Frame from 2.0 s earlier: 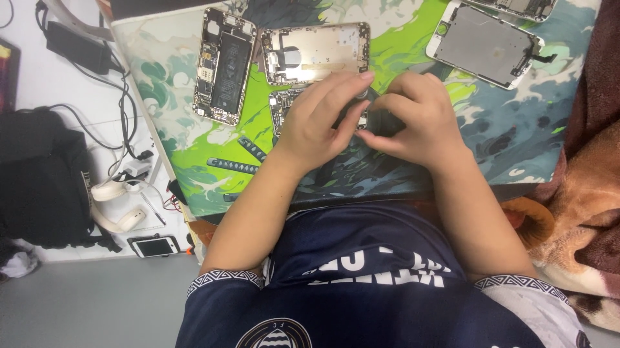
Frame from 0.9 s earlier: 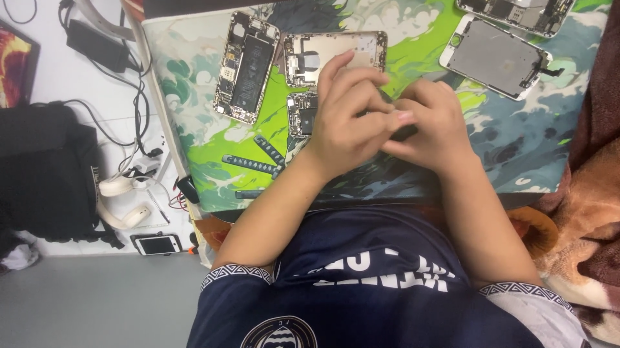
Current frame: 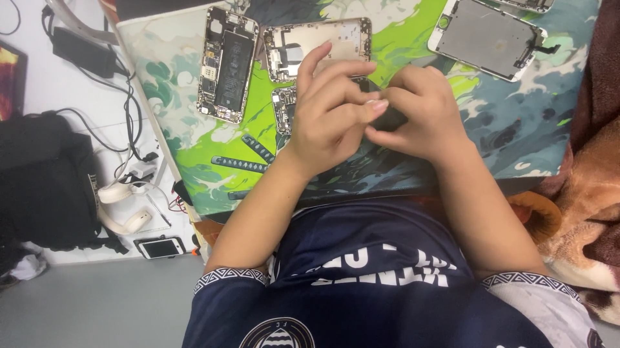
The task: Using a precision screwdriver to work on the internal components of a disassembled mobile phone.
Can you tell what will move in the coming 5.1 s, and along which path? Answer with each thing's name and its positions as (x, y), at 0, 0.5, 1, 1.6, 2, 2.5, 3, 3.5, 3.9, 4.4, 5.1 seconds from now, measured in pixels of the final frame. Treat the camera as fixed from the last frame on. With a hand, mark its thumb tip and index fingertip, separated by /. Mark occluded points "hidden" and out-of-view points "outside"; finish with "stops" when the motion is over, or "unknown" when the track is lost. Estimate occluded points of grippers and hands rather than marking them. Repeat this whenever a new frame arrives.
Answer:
grey precision screwdriver: hidden (318, 52) (319, 50) (351, 72) (360, 87) (365, 94) (357, 95) (349, 96) (343, 96) (348, 110) hidden
left hand: (372, 102)/(385, 111) (329, 63)/(301, 29) (328, 61)/(312, 26) (368, 93)/(344, 51) (372, 98)/(365, 63) (370, 99)/(372, 71) (371, 102)/(377, 76) (373, 105)/(388, 84) (351, 104)/(340, 75) (355, 116)/(345, 101) (360, 119)/(369, 107)
right hand: (365, 116)/(383, 103) (356, 125)/(376, 106) (353, 121)/(377, 104) (370, 93)/(374, 98) (367, 96)/(376, 98) (366, 98)/(377, 100) (367, 99)/(377, 102) (366, 100)/(385, 109) (364, 126)/(378, 95) (359, 123)/(379, 106) (359, 122)/(377, 106)

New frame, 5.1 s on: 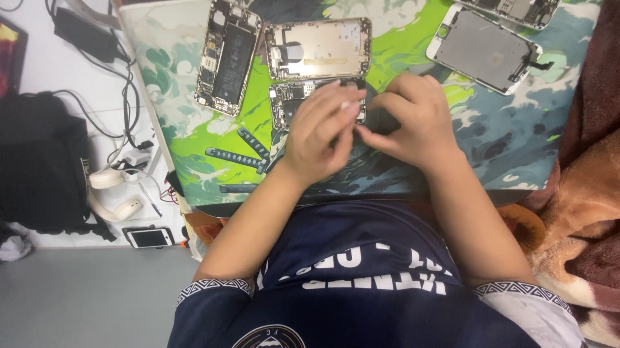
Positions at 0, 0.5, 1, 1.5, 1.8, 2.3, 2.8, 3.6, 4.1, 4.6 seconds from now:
grey precision screwdriver: hidden hidden hidden (281, 51) (300, 44) (304, 44) (299, 43) (286, 40) (287, 42) (293, 45)
left hand: (355, 119)/(365, 108) (377, 135)/(371, 137) (366, 132)/(380, 133) (297, 64)/(251, 31) (315, 57)/(278, 21) (320, 59)/(288, 23) (314, 58)/(279, 20) (305, 59)/(258, 17) (301, 57)/(254, 20) (307, 57)/(270, 23)
right hand: (355, 123)/(374, 109) (354, 132)/(374, 110) (360, 120)/(374, 108) (354, 127)/(371, 112) (355, 126)/(371, 112) (355, 124)/(369, 111) (357, 100)/(365, 90) (328, 58)/(334, 61) (350, 58)/(348, 53) (367, 56)/(365, 62)

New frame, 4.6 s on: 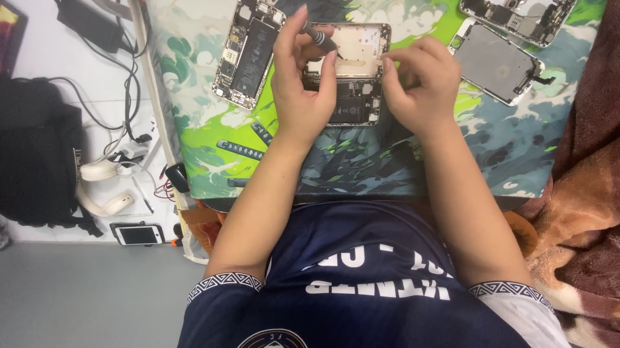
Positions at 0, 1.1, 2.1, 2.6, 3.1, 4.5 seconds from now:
grey precision screwdriver: (323, 40) (354, 66) (354, 68) (355, 73) (353, 109) hidden
left hand: (332, 54)/(304, 15) (361, 79)/(348, 50) (365, 81)/(343, 54) (366, 85)/(349, 63) (361, 118)/(349, 98) (394, 152)/(413, 155)
right hand: (388, 57)/(385, 63) (366, 71)/(368, 73) (366, 73)/(371, 73) (363, 83)/(375, 66) (381, 97)/(390, 100) (383, 102)/(393, 95)

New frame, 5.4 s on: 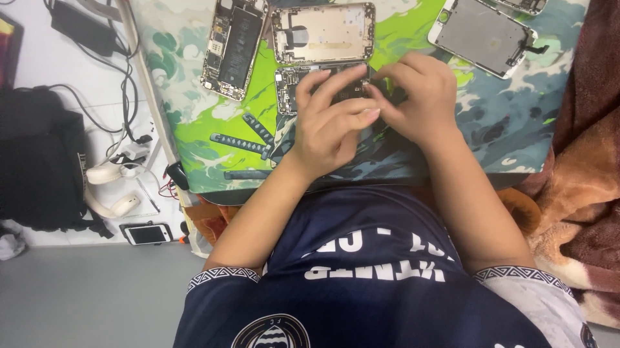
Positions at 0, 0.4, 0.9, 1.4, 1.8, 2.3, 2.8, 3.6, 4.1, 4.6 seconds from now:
grey precision screwdriver: hidden hidden (289, 28) (330, 24) (323, 36) (335, 45) (344, 51) (331, 68) (291, 60) (299, 58)
left hand: (357, 111)/(379, 115) (355, 106)/(356, 92) (306, 38)/(269, 9) (342, 40)/(320, 7) (341, 50)/(296, 17) (354, 61)/(311, 20) (357, 64)/(329, 22) (343, 76)/(325, 55) (306, 69)/(278, 45) (311, 66)/(287, 41)
right hand: (367, 80)/(378, 82) (369, 80)/(377, 81) (371, 80)/(376, 85) (369, 78)/(375, 84) (371, 76)/(376, 75) (370, 69)/(376, 69) (367, 73)/(372, 75) (355, 92)/(368, 70) (352, 113)/(373, 94) (351, 109)/(373, 96)

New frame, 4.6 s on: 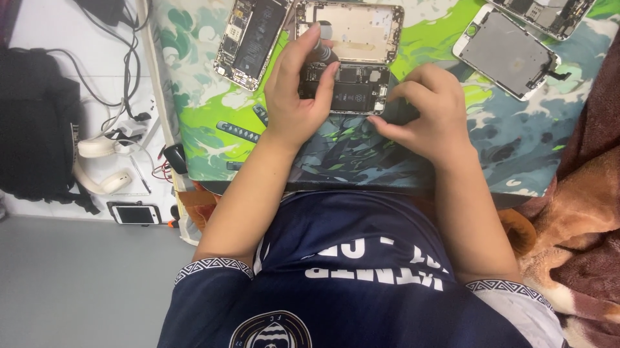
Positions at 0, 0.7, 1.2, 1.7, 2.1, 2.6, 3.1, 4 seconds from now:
grey precision screwdriver: (324, 53) (327, 55) (329, 57) (344, 80) (365, 91) (366, 91) (360, 89) (327, 56)
left hand: (334, 63)/(316, 34) (338, 65)/(326, 39) (338, 65)/(329, 39) (356, 88)/(337, 62) (379, 100)/(366, 72) (379, 101)/(368, 74) (373, 99)/(356, 78) (335, 65)/(326, 38)
right hand: (368, 112)/(392, 101) (368, 110)/(393, 100) (368, 111)/(393, 102) (374, 98)/(385, 87) (380, 96)/(383, 96) (379, 96)/(385, 97) (375, 101)/(386, 86) (371, 115)/(391, 102)

